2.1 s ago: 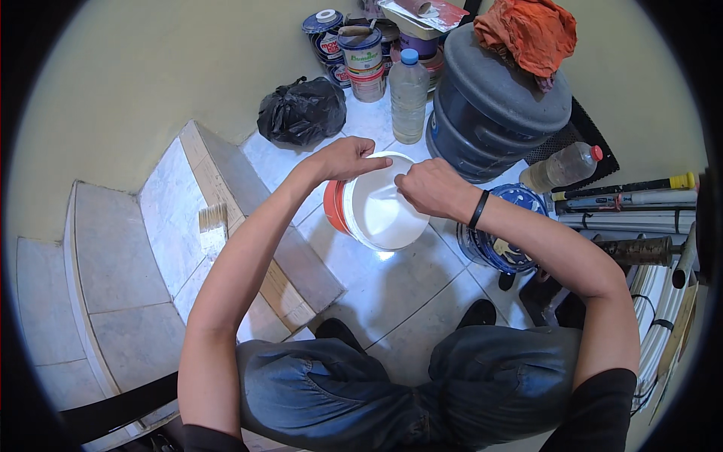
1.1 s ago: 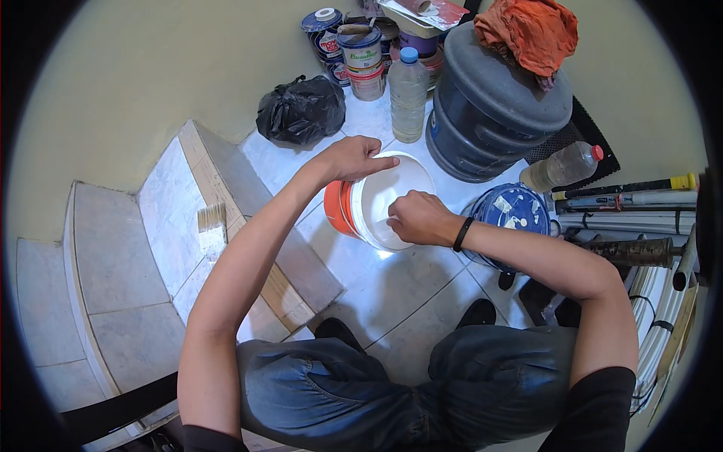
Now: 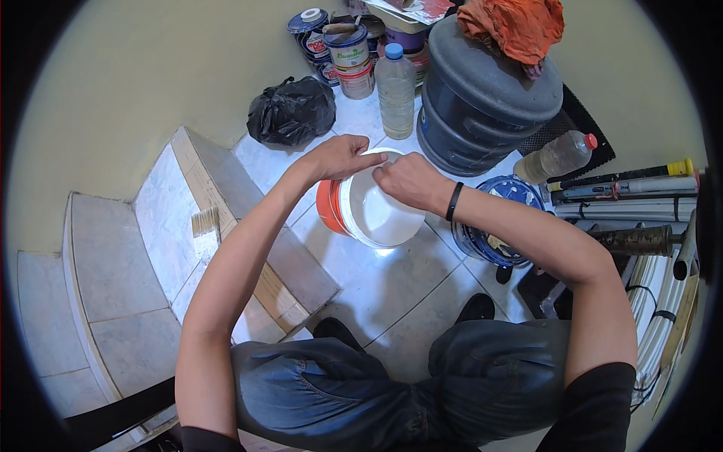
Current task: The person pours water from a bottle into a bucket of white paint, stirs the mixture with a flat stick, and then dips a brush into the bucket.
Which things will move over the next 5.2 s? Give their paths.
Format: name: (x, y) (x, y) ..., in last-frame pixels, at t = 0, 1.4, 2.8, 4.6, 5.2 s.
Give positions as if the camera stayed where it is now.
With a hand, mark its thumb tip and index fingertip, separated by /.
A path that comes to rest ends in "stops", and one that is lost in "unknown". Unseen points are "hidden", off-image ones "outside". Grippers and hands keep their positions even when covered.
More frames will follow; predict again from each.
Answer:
flat white stirring stick: (381, 176) (383, 220) (373, 185) (383, 193) (391, 193)
left hand: (387, 159)/(352, 164) (387, 159)/(352, 165) (368, 161)/(337, 168) (389, 159)/(354, 165) (400, 166)/(371, 166)
right hand: (392, 181)/(395, 180) (392, 223)/(399, 221) (396, 187)/(400, 184) (402, 199)/(405, 194) (404, 201)/(410, 198)

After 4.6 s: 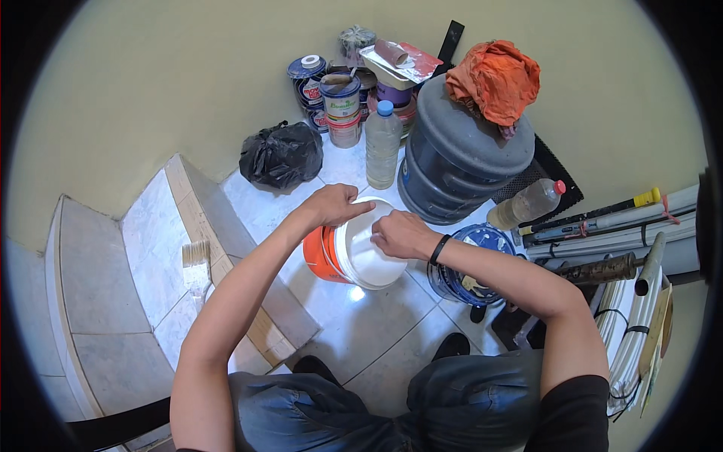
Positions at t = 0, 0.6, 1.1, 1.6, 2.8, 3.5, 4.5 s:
orange and white paint bucket: (357, 244) (361, 247) (360, 241) (361, 241) (367, 247) (366, 243) (364, 210)
flat white stirring stick: (367, 238) (374, 238) (387, 241) (385, 244) (390, 249) (387, 244) hidden
left hand: (375, 207)/(343, 211) (384, 213)/(356, 213) (383, 205)/(350, 204) (377, 207)/(344, 207) (390, 209)/(370, 202) (386, 205)/(361, 204) (385, 204)/(365, 200)
right hand: (385, 244)/(387, 240) (386, 246)/(391, 244) (395, 243)/(402, 243) (392, 246)/(397, 243) (395, 239)/(401, 237) (392, 240)/(400, 238) (385, 227)/(389, 223)

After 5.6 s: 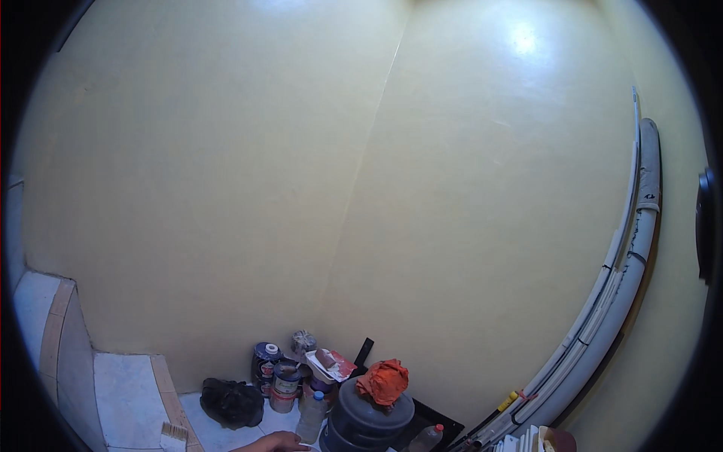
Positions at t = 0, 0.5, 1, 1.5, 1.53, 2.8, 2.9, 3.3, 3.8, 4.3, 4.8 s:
left hand: (311, 451)/(297, 444) (309, 450)/(296, 447) (308, 450)/(293, 447) (309, 451)/(291, 449) (309, 450)/(291, 449) outside/(282, 451) stops

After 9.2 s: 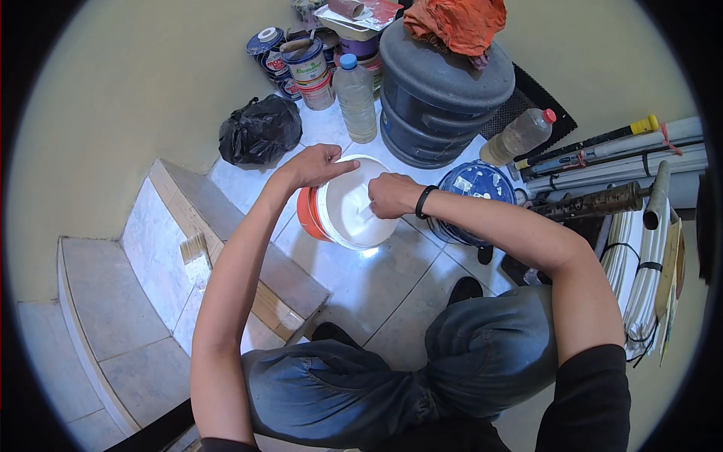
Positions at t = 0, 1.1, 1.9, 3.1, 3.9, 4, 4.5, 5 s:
orange and white paint bucket: (348, 205) (351, 202) (338, 199) (336, 200) (336, 199) (335, 197) stops
flat white stirring stick: (366, 210) (364, 201) (370, 195) (378, 205) (374, 202) (378, 205) (377, 199) (403, 161)
left hand: (360, 165)/(325, 171) (358, 164)/(325, 171) (344, 165)/(317, 168) (340, 165)/(313, 169) (341, 164)/(314, 168) (340, 165)/(313, 168) (336, 163)/(309, 169) (311, 161)/(300, 171)
right hand: (378, 204)/(380, 198) (375, 202)/(377, 196) (409, 200)/(408, 192) (402, 207)/(415, 201) (403, 205)/(415, 201) (403, 207)/(416, 203) (400, 197)/(409, 204) (465, 200)/(460, 222)

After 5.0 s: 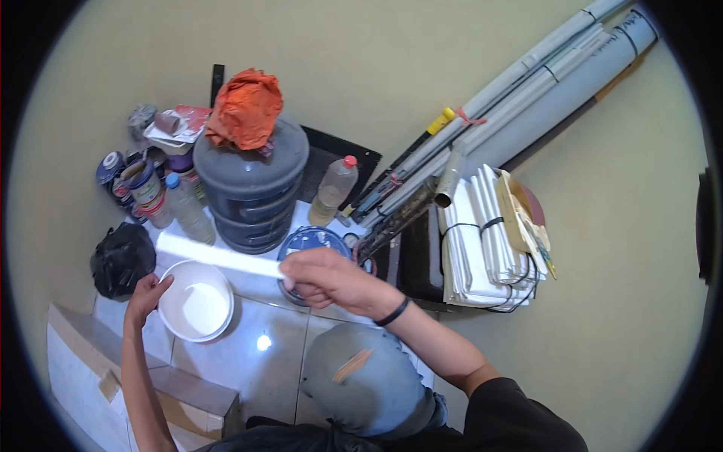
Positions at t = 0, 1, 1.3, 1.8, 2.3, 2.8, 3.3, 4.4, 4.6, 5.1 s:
flat white stirring stick: (226, 258) (221, 241) (222, 232) (187, 282) (201, 303) (222, 281) (221, 305) (309, 191) (551, 163) (528, 210)
wide paintbrush with orange-tipped handle: (116, 401) (126, 402) (116, 388) (179, 325) (180, 329) (168, 328) (174, 328) (167, 328) (170, 320) (158, 322)
left hand: (172, 277)/(167, 289) (152, 427)/(145, 437) (137, 422)/(132, 427) (183, 357)/(174, 367) (183, 359)/(175, 370) (174, 360)/(165, 371) (180, 358)/(173, 371) (160, 363)/(152, 358) (167, 354)/(150, 349) (160, 355)/(148, 347)
right hand: (283, 269)/(288, 287) (251, 257)/(249, 262) (257, 246)/(249, 254) (224, 293)/(215, 281) (239, 311)/(228, 301) (255, 285)/(255, 292) (249, 304)/(258, 313) (364, 244)/(371, 226) (555, 262)/(571, 248) (556, 235)/(560, 227)

